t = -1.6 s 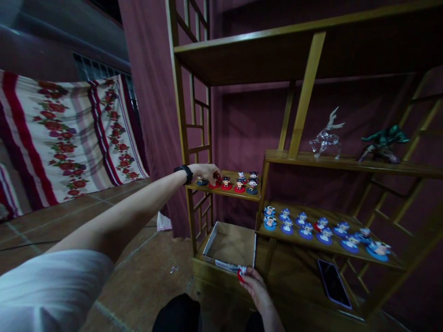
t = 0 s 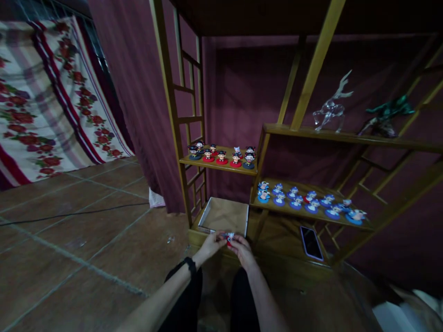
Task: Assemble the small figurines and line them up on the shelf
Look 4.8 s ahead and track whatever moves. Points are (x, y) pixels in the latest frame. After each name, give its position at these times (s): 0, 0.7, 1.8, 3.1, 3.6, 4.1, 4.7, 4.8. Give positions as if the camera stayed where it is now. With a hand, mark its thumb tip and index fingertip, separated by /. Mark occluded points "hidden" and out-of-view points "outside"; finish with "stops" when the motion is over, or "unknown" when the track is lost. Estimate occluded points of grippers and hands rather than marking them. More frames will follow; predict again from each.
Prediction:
small white figurine with red base: (230, 239) (224, 242) (219, 244) (221, 245) (219, 245) (223, 245) stops
left hand: (228, 242)/(227, 235) (220, 245)/(225, 242) (217, 247)/(222, 243) (221, 246)/(220, 244) (219, 245)/(217, 243) (219, 245)/(218, 242) stops
right hand: (232, 243)/(233, 239) (223, 246)/(226, 239) (220, 247)/(222, 242) (222, 246)/(223, 245) (221, 247)/(223, 244) stops

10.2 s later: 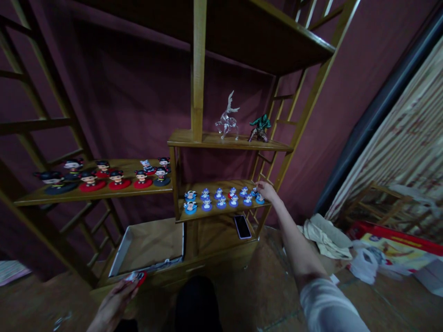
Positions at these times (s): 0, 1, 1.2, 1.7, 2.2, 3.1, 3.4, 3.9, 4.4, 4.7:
small white figurine with red base: (136, 278) (136, 277) (136, 277) (136, 277) (135, 278) (134, 280) (132, 281) (138, 286) (142, 296) (137, 297)
right hand: (258, 189)/(255, 185) (256, 193)/(254, 191) (255, 193)/(254, 191) (254, 190)/(253, 186) (247, 201)/(243, 197) (238, 191)/(234, 190) (243, 198)/(239, 196) (172, 274)/(172, 273) (145, 300)/(151, 289) (142, 300)/(145, 293)

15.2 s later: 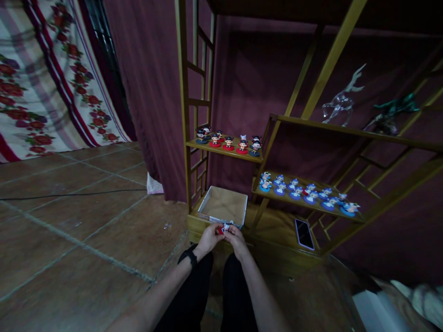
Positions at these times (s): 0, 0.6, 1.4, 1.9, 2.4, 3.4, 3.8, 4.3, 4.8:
left hand: (225, 237)/(225, 229) (221, 237)/(229, 233) (221, 237)/(225, 232) (225, 238)/(224, 232) (221, 232)/(221, 230) (216, 221)/(220, 223) (217, 220)/(221, 224) (220, 225)/(220, 223) (223, 228)/(222, 224)
right hand: (225, 231)/(225, 227) (223, 233)/(224, 227) (224, 234)/(226, 228) (224, 233)/(225, 227) (223, 232)/(222, 227) (222, 227)/(223, 224) (223, 226)/(223, 222) (226, 225)/(225, 222) (226, 222)/(224, 223)

